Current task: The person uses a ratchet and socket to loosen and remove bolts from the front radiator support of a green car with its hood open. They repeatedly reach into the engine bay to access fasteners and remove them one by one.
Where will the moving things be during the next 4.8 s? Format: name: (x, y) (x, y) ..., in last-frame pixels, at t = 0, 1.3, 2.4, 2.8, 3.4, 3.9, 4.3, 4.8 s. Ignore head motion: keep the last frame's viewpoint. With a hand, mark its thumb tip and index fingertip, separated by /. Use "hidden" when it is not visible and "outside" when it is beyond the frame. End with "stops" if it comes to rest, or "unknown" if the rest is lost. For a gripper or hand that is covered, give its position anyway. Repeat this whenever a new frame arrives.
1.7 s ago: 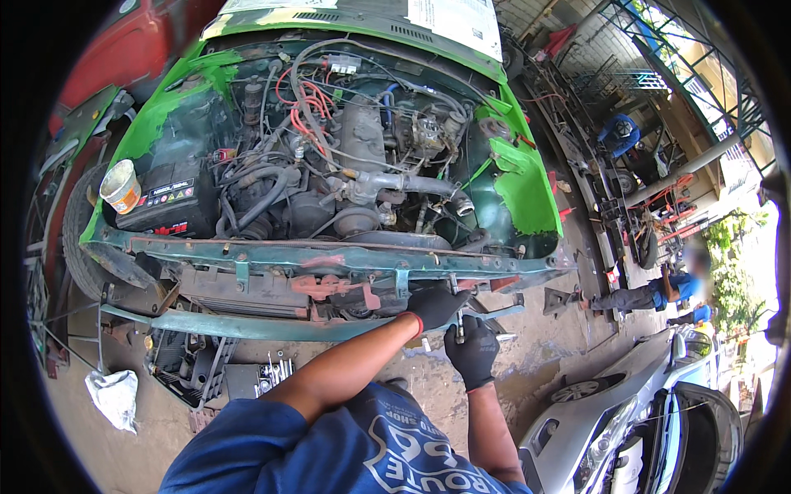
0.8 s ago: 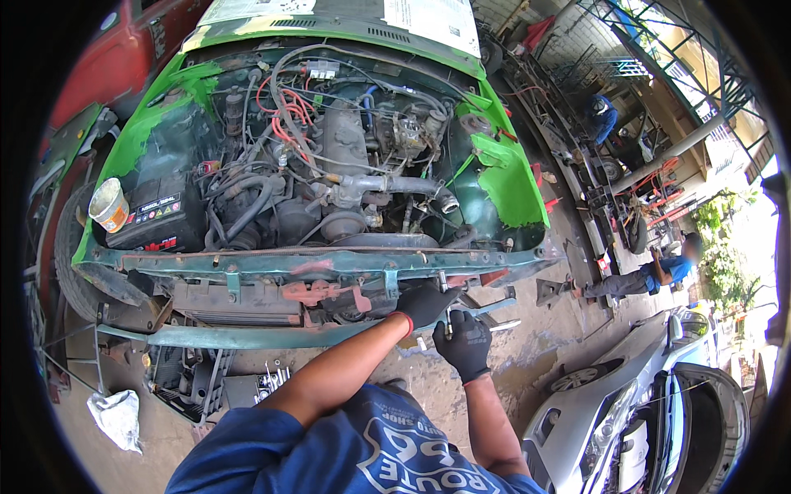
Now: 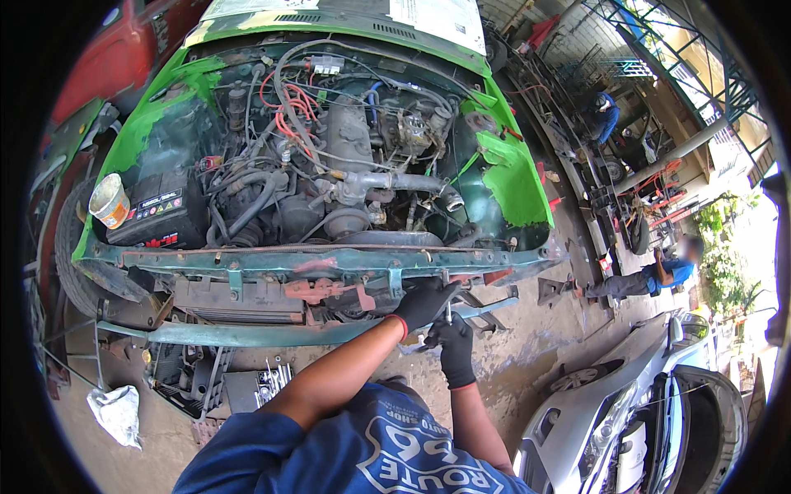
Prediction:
chrome ratchet with extension and socket: (445, 331) (459, 325) (508, 327) (523, 317) (521, 324) (521, 326) (539, 320) (528, 321)
small metal bolt: hidden hidden (421, 270) (424, 270) (428, 271) (416, 266) (455, 302) hidden
left hand: (452, 289)/(448, 286) (433, 272)/(446, 278) (424, 270)/(430, 272) (433, 270)/(420, 276) (436, 275)/(424, 276) (415, 271)/(421, 272) (446, 304)/(454, 301) (504, 339)/(503, 336)
right hand: (438, 324)/(435, 326) (453, 326)/(459, 328) (511, 342)/(511, 347) (527, 328)/(528, 330) (527, 335)/(527, 337) (526, 336)/(526, 337) (542, 333)/(537, 332) (520, 335)/(523, 319)

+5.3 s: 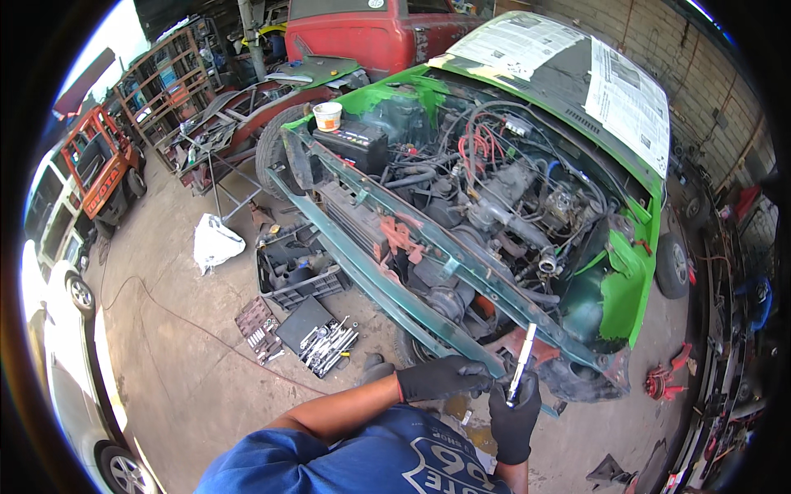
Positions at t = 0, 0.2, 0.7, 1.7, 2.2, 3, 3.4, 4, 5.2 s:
chrome ratchet with extension and socket: (517, 380) (507, 369) (440, 303) (454, 363) (414, 301) (401, 309) (401, 302) (402, 307) (407, 289)
left hand: (485, 384)/(487, 387) (471, 375)/(483, 376) (417, 303)/(424, 312) (314, 127)/(319, 119) (374, 332)/(387, 317) (368, 308)/(375, 300) (391, 250)/(408, 237) (365, 300)/(366, 293) (458, 251)/(476, 255)
right hand: (497, 390)/(508, 388) (488, 380)/(497, 375) (421, 312)/(431, 308) (429, 372)/(437, 365) (401, 306)/(404, 305) (413, 297)/(410, 288) (423, 296)/(409, 283) (422, 297)/(403, 292) (407, 284)/(423, 282)

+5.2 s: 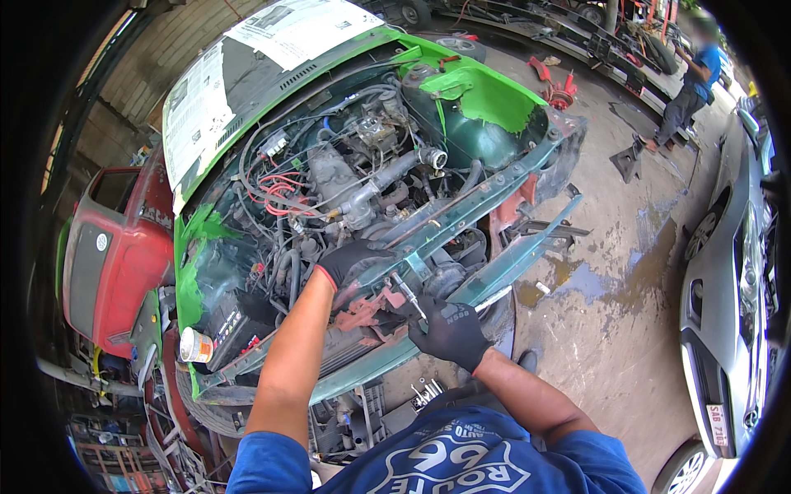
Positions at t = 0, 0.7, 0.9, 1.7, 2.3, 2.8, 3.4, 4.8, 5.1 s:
chrome ratchet with extension and socket: (423, 321) (415, 305) (431, 329) (420, 315) (421, 315) (417, 309) (425, 314) (422, 320) (462, 316)
left hand: (394, 253)/(400, 234) (395, 254)/(398, 254) (400, 250)/(403, 255) (392, 255)/(398, 257) (396, 252)/(403, 253) (395, 252)/(401, 256) (396, 251)/(390, 230) (437, 295)/(437, 278) (440, 285)/(449, 275)
right hand: (417, 320)/(418, 301) (416, 309)/(419, 300) (418, 308)/(408, 307) (409, 319)/(416, 292) (409, 313)/(414, 296) (407, 315)/(409, 301) (412, 313)/(415, 286) (430, 327)/(435, 317) (465, 298)/(460, 297)

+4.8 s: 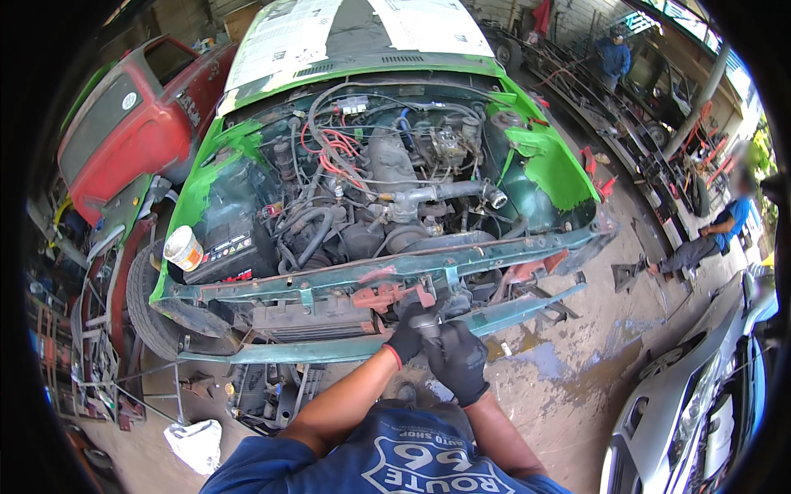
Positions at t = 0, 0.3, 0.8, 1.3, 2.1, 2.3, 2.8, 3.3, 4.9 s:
chrome ratchet with extension and socket: (428, 327) (460, 339) (469, 335) (474, 332) (466, 318) (473, 332) stops
left hand: (445, 312)/(450, 297) (452, 304)/(461, 300) (463, 315)/(465, 301) (460, 322)/(469, 296) (463, 322)/(467, 308) (462, 317)/(463, 311) (449, 319)/(454, 303) (464, 313)/(469, 301) (448, 321)/(450, 298)
right hand: (440, 336)/(448, 329) (474, 324)/(467, 322) (476, 319)/(467, 320) (478, 318)/(470, 321) (458, 326)/(462, 322) (455, 335)/(466, 322) (445, 333)/(457, 325) (470, 331)/(473, 318) (455, 326)/(457, 335)

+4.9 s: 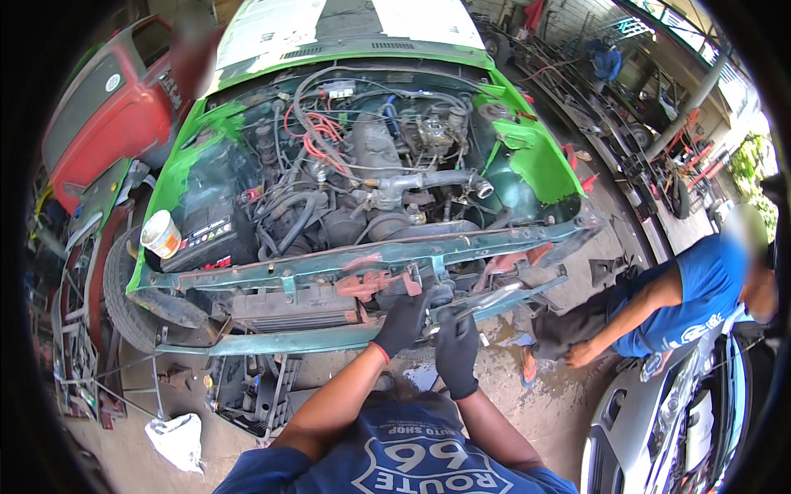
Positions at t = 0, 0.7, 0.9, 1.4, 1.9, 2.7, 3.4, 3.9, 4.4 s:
chrome ratchet with extension and socket: (455, 316) (456, 322) (421, 324) (413, 326) (387, 306) (448, 321) (448, 327) (419, 325) (426, 322)
left hand: (431, 311)/(433, 288) (428, 304)/(434, 284) (430, 310)/(434, 284) (420, 307)/(429, 285) (402, 296)/(408, 283) (418, 298)/(422, 281) (422, 304)/(426, 278) (403, 277)/(399, 263) (412, 285)/(407, 266)
right hand: (441, 316)/(442, 325) (449, 315)/(444, 316) (426, 327)/(436, 319) (427, 328)/(430, 321) (410, 325)/(423, 320) (430, 326)/(438, 319) (440, 319)/(440, 317) (420, 329)/(420, 321) (424, 321)/(426, 312)

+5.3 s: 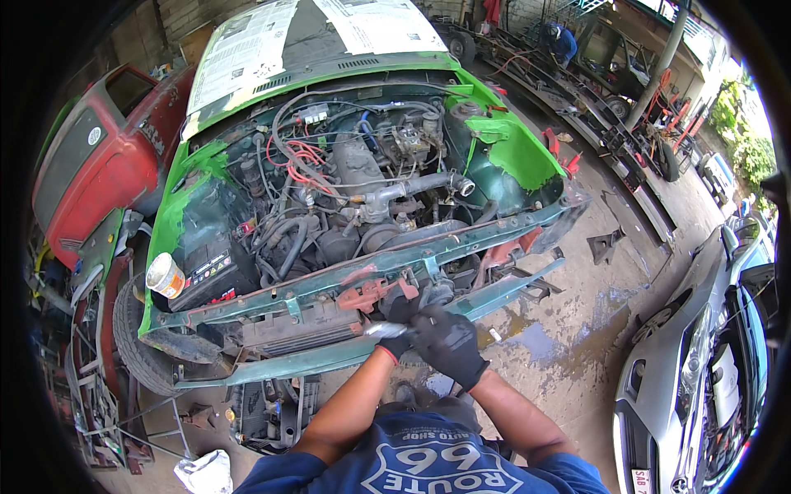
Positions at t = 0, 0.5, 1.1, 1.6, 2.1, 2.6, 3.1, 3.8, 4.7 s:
chrome ratchet with extension and socket: (391, 330) (464, 316) (454, 303) (484, 303) (472, 314) (450, 320) (426, 302) (456, 319) (419, 320)
left hand: (428, 301)/(429, 286) (433, 298)/(437, 289) (443, 300)/(446, 287) (455, 300)/(454, 287) (445, 316)/(450, 301) (423, 303)/(429, 301) (401, 275)/(413, 272) (429, 301)/(430, 285) (425, 301)/(426, 290)
right hand: (418, 331)/(423, 324) (446, 314)/(443, 314) (437, 325)/(440, 309) (445, 303)/(445, 298) (454, 309)/(453, 294) (433, 308)/(433, 300) (419, 321)/(426, 302) (441, 319)/(442, 318) (424, 331)/(428, 317)

